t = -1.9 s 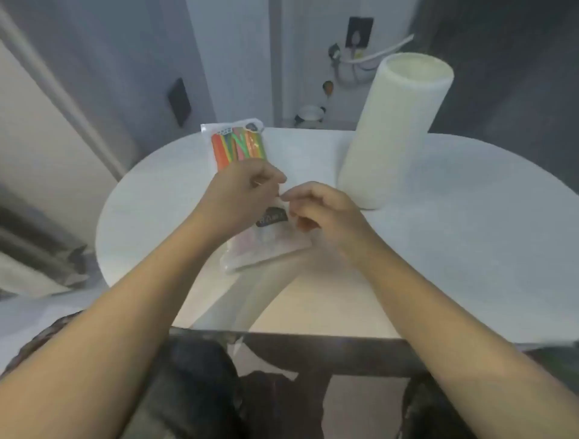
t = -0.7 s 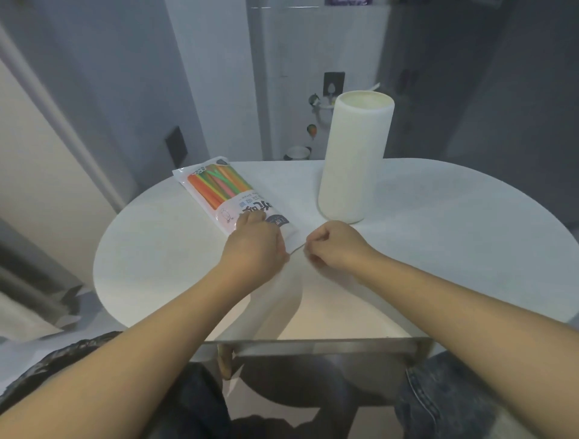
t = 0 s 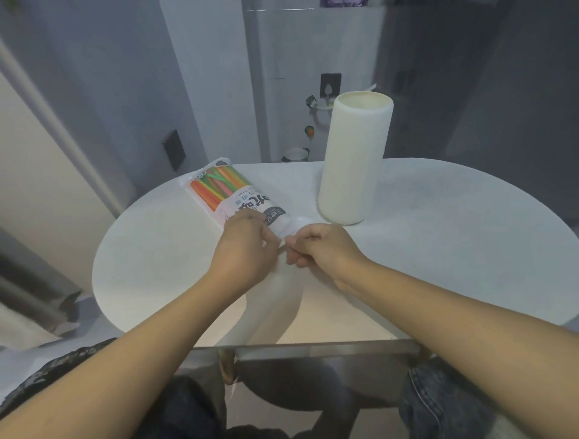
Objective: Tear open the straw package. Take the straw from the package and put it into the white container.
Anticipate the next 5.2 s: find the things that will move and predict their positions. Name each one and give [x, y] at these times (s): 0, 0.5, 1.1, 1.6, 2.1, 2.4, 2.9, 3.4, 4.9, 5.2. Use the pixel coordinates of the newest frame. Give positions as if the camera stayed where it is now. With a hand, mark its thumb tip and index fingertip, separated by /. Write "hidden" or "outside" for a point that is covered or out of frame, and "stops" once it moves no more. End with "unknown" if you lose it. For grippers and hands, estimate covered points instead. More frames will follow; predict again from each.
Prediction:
plastic straw package: [242, 201] [238, 197] [241, 201] [246, 206] [244, 204] [242, 194] [203, 144] [202, 159] [193, 190] [188, 193]
bunch of orange, green and purple straws: hidden hidden hidden hidden hidden hidden hidden hidden [265, 183] [284, 179]
left hand: [268, 233]/[269, 246] [242, 202]/[242, 222] [252, 214]/[255, 216] [266, 216]/[260, 212] [261, 198]/[262, 209] [268, 183]/[280, 186] [275, 166]/[239, 155] [274, 171]/[248, 161] [252, 178]/[238, 178] [244, 176]/[239, 182]
right hand: [287, 237]/[289, 245] [280, 251]/[290, 258] [293, 213]/[287, 203] [292, 215]/[280, 215] [285, 212]/[275, 198] [290, 209]/[273, 185] [301, 188]/[279, 201] [306, 178]/[299, 205] [315, 175]/[314, 170] [336, 169]/[331, 172]

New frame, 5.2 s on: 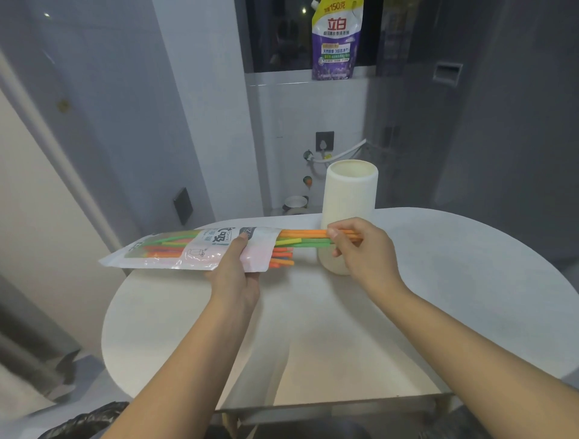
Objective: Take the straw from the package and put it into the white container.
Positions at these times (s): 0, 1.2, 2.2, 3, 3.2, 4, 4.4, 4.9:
plastic straw package: [197, 251] [209, 253] [210, 253] [206, 254] [213, 257] [220, 251] [219, 251] [211, 252]
bunch of orange, green and purple straws: [285, 237] [364, 215] outside outside outside [378, 128] [352, 166] [352, 166]
single orange straw: hidden hidden [337, 180] [351, 255] [362, 294] stops
left hand: [249, 235]/[244, 239] [259, 232]/[269, 234] [261, 237]/[267, 239] [262, 241]/[262, 245] [269, 245]/[265, 245] [274, 241]/[273, 244] [272, 242]/[275, 245] [263, 244]/[264, 247]
right hand: [332, 227]/[327, 230] [372, 184]/[361, 215] outside outside outside [362, 88]/[362, 111] [365, 120]/[370, 110] [344, 257]/[340, 258]

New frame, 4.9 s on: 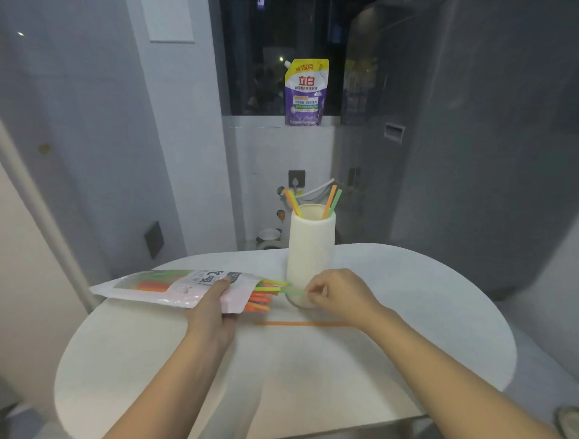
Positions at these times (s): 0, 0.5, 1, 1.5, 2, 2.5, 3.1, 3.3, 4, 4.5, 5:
plastic straw package: [181, 289] [161, 293] [153, 297] [164, 293] [176, 284] [155, 288] [179, 293] [175, 291] [151, 296] [155, 293] [158, 291]
single orange straw: [317, 324] [328, 326] [317, 170] [319, 199] [329, 211] [329, 211] [329, 211] [329, 211] [329, 211] hidden hidden
bunch of green, pink and yellow straws: hidden hidden hidden hidden hidden [243, 276] [280, 277] [297, 269] [356, 227] [351, 220] [340, 147]
left hand: [232, 281]/[234, 283] [214, 283]/[216, 279] [209, 283]/[212, 282] [219, 280]/[226, 281] [225, 278]/[235, 283] [210, 274]/[219, 274] [228, 279]/[230, 273] [224, 277]/[235, 275] [209, 277]/[227, 276] [208, 277]/[224, 278] [212, 274]/[233, 274]
right hand: [307, 292]/[304, 293] [321, 318]/[315, 324] [314, 178]/[318, 166] [319, 177]/[325, 167] [275, 264]/[275, 253] [292, 270]/[288, 273] [274, 251]/[266, 253] [289, 246]/[273, 246] [337, 183]/[338, 216] [332, 183]/[335, 219] [326, 116]/[322, 142]

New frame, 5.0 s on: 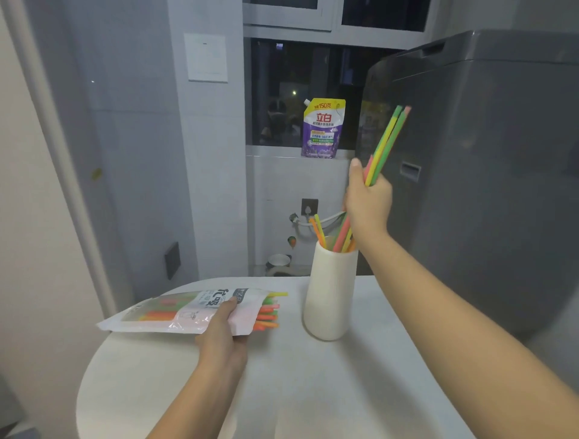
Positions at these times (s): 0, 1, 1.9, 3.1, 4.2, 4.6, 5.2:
plastic straw package: [187, 312] [197, 309] [184, 277] [177, 312] [196, 315] [220, 316] [189, 319]
bunch of green, pink and yellow straws: [366, 186] [337, 244] stops
bunch of green, yellow, pink and orange straws: hidden hidden hidden [271, 295] [342, 289] [367, 280] [396, 276]
left hand: [239, 299]/[258, 300] [244, 301]/[261, 305] [252, 287]/[221, 277] [231, 298]/[216, 296] [244, 301]/[240, 293] [262, 306]/[257, 299] [240, 311]/[228, 311]
right hand: [357, 158]/[352, 181] [312, 280]/[308, 269] [289, 303]/[281, 306] [316, 279]/[323, 282] [350, 259]/[321, 271] [377, 234]/[378, 277] [429, 226]/[426, 266]

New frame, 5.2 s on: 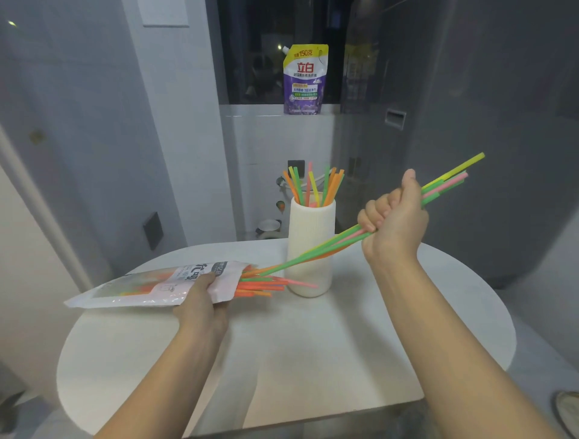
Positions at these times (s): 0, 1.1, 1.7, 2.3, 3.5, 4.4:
bunch of green, yellow, pink and orange straws: [371, 226] [361, 213] [345, 260] [345, 258] [352, 110] [322, 189]
left hand: [217, 274]/[207, 275] [222, 281]/[198, 284] [222, 279]/[202, 280] [219, 278]/[203, 275] [218, 272]/[210, 266] [222, 269]/[212, 264]
right hand: [406, 169]/[401, 212] [347, 150]/[355, 187] [327, 226]/[334, 252] [326, 235]/[334, 261] [329, 74]/[325, 97] [316, 125]/[315, 118]

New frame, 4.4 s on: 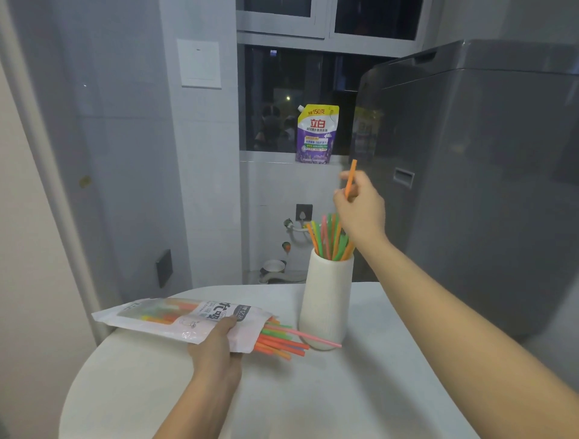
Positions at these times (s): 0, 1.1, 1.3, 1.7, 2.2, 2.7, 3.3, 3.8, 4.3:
plastic straw package: [188, 322] [185, 318] [188, 310] [188, 307] [183, 312] [165, 317] [180, 324] [191, 327] [200, 323]
bunch of green, yellow, pink and orange straws: [340, 243] [336, 254] stops
bunch of red, blue and green straws: hidden hidden hidden hidden [272, 337] [264, 326] [278, 322] [309, 315] [369, 266]
left hand: [238, 317]/[227, 309] [236, 314]/[225, 306] [240, 312]/[229, 303] [244, 311]/[226, 300] [239, 310]/[218, 300] [228, 310]/[202, 307] [234, 313]/[219, 308] [242, 314]/[233, 308] [247, 311]/[242, 303]
right hand: [339, 186]/[338, 180] [318, 257]/[309, 251] [299, 325]/[298, 310] [315, 303]/[301, 327] [293, 330]/[288, 332] [300, 314]/[308, 312] [290, 319]/[278, 311] [329, 281]/[306, 292] [403, 203]/[391, 251]

